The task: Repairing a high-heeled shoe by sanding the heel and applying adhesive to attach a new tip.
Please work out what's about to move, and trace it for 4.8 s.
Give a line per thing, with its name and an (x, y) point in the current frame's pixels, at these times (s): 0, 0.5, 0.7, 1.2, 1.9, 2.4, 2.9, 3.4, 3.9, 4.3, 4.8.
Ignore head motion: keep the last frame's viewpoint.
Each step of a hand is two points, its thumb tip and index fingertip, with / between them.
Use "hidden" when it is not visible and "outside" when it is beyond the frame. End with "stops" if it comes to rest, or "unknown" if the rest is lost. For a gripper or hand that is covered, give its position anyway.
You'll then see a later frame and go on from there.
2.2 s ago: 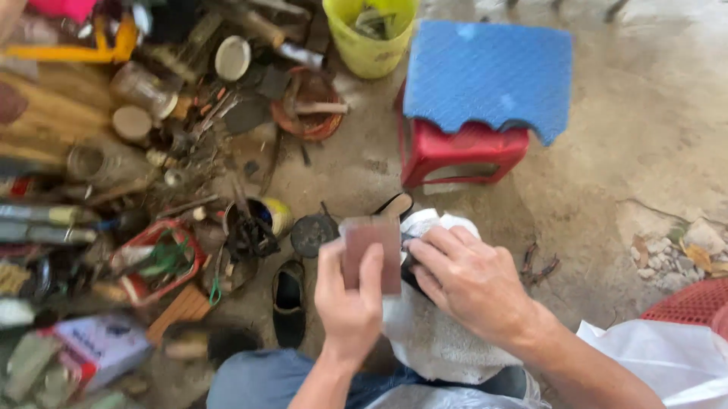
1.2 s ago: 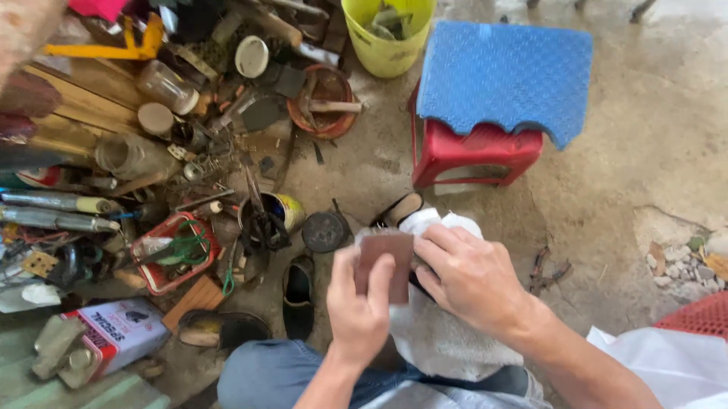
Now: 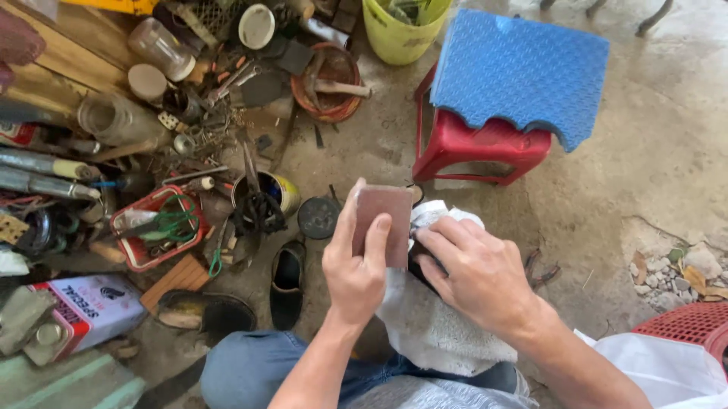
brown sanding block: (382, 225) (390, 238) (392, 245) (361, 196) (388, 216) (386, 223) (378, 220) (378, 228) (383, 260) (378, 255) (369, 268)
glossy black high-heeled shoe: (425, 264) (423, 261) (423, 258) (412, 244) (420, 254) (421, 256) (415, 252) (415, 256) (422, 251) (417, 251) (414, 249)
left hand: (381, 227)/(360, 191) (385, 243)/(363, 209) (384, 245)/(364, 212) (354, 207)/(331, 177) (382, 227)/(366, 192) (378, 231)/(360, 198) (367, 224)/(350, 192) (374, 235)/(352, 199) (384, 257)/(366, 220) (382, 257)/(365, 220) (365, 252)/(349, 217)

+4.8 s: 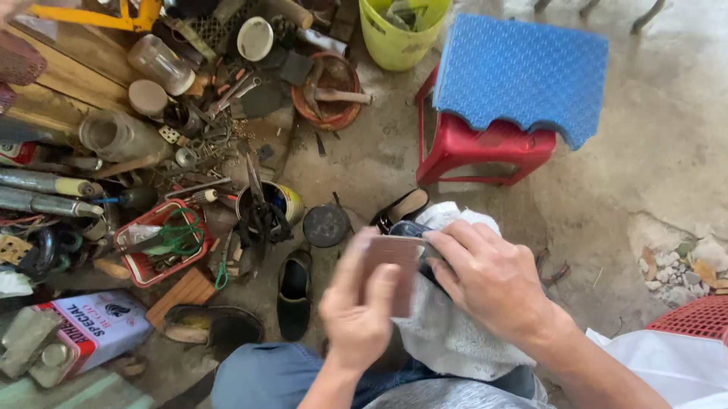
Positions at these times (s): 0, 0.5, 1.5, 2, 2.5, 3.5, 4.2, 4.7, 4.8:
brown sanding block: (389, 275) (370, 225) (346, 218) (315, 224) (327, 225) stops
glossy black high-heeled shoe: (428, 256) (429, 260) (420, 260) (419, 256) (421, 263) (423, 268) (416, 264) (412, 270) (413, 270)
small white glue bottle: hidden hidden hidden outside hidden hidden (298, 342) (332, 335) (336, 334)
left hand: (380, 260)/(361, 225) (374, 230)/(348, 198) (342, 213)/(314, 189) (310, 218)/(317, 222) (297, 218)/(297, 224) outside (310, 357)/(279, 324) (340, 346)/(318, 319) (344, 346)/(322, 317)
right hand: (431, 262)/(430, 241) (430, 262)/(432, 244) (425, 262)/(423, 244) (426, 249)/(423, 234) (425, 264)/(424, 242) (424, 262)/(425, 238) (421, 258)/(419, 238) (415, 263)/(416, 242) (416, 262)/(416, 244)

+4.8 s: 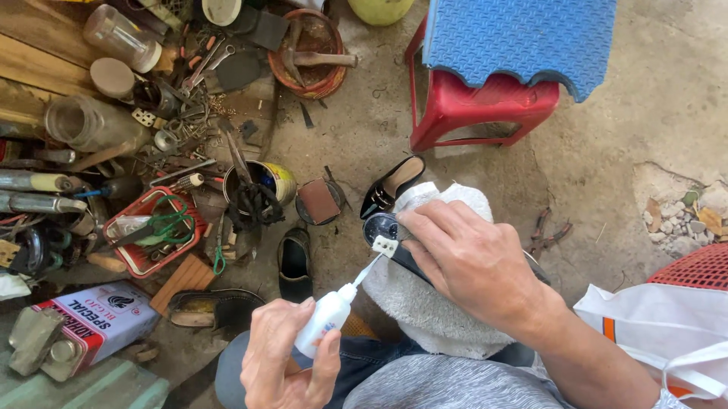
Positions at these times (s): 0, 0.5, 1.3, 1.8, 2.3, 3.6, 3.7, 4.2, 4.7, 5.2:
small white glue bottle: (325, 320) (336, 314) (336, 312) (325, 309) (322, 306) (318, 314) (329, 316) (336, 318) stops
left hand: (334, 332)/(308, 306) (343, 322)/(321, 302) (343, 321)/(321, 303) (332, 318)/(309, 298) (328, 315)/(306, 294) (322, 322)/(299, 302) (335, 324)/(311, 306) (345, 324)/(323, 305) stops
right hand: (405, 239)/(404, 220) (409, 237)/(409, 219) (411, 239)/(413, 221) (410, 240)/(411, 220) (410, 238)/(410, 217) (413, 235)/(413, 214) (414, 234)/(413, 213) (415, 236)/(415, 215) (420, 232)/(415, 212) (421, 231)/(416, 211)

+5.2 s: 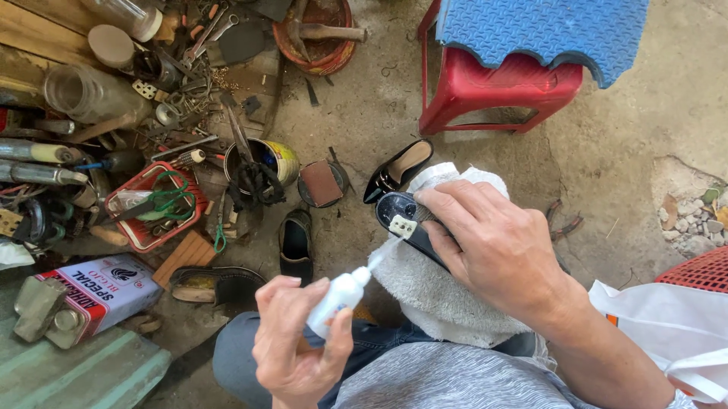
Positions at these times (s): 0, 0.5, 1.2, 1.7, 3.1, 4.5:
glossy black high-heeled shoe: (417, 229) (419, 230) (434, 232) (437, 222) (297, 324) (309, 326)
small white glue bottle: (337, 301) (308, 298) (135, 306) outside hidden hidden
small dark heel tip: hidden hidden hidden hidden (450, 226) (373, 252)
left hand: (347, 309)/(324, 291) (311, 311)/(289, 286) (161, 324)/(140, 291) outside (310, 375)/(261, 254) (364, 349)/(268, 309)
right hand: (426, 220)/(422, 198) (429, 221)/(425, 195) (444, 215)/(440, 186) (438, 212)/(441, 179) (475, 240)/(427, 207) (386, 273)/(359, 247)

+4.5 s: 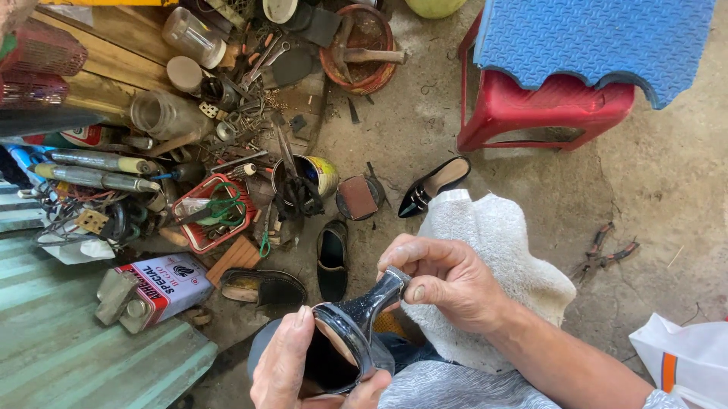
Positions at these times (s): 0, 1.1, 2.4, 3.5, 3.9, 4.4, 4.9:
glossy black high-heeled shoe: (336, 341) (341, 308) (367, 318) (384, 279) (372, 297) (298, 317) (291, 336)
small dark heel tip: (398, 276) (391, 262) (410, 254) (409, 234) (379, 274) (375, 288) (364, 270)
left hand: (386, 367)/(301, 322) (348, 323)/(295, 258) (402, 352)/(400, 343) (412, 314)/(379, 315) (344, 322)/(392, 304) (367, 364)/(350, 305) (387, 338)/(332, 313)
right hand: (408, 298)/(385, 270) (401, 263)/(396, 259) (422, 266)/(413, 247) (394, 321)/(401, 231) (369, 350)/(376, 274) (366, 339)/(376, 282) (370, 347)/(369, 261)

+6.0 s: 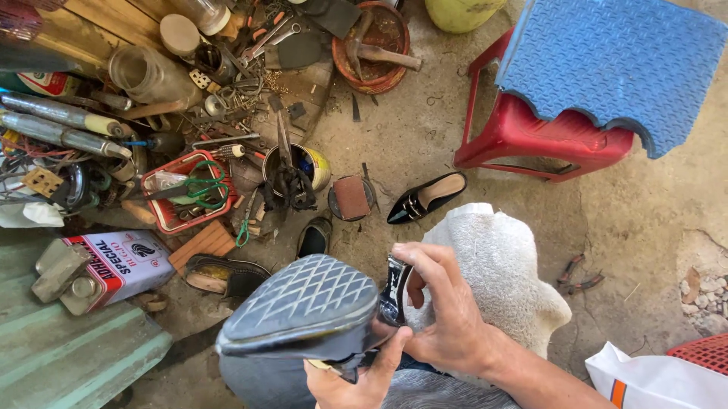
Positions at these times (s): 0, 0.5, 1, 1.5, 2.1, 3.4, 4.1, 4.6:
glossy black high-heeled shoe: (318, 315) (304, 309) (351, 302) (365, 297) (373, 294) (375, 320) (388, 359) (393, 368)
small white glue bottle: hidden hidden hidden hidden outside (231, 333) (316, 388) (321, 392)
small dark heel tip: (399, 259) (388, 266) (386, 278) (398, 266) (394, 257) (401, 270) (410, 288) (411, 300)
left hand: (403, 333)/(353, 316) (390, 331)/(352, 294) (346, 333)/(388, 320) (351, 322)/(397, 309) (100, 324)/(105, 319) (252, 332)/(198, 314) (328, 401)/(311, 367) (328, 403)/(314, 368)
right hand: (374, 320)/(398, 252) (379, 323)/(390, 259) (374, 353)/(391, 273) (384, 334)/(396, 259) (390, 328)/(389, 255) (392, 354)/(393, 265) (451, 402)/(415, 278) outside/(410, 289)

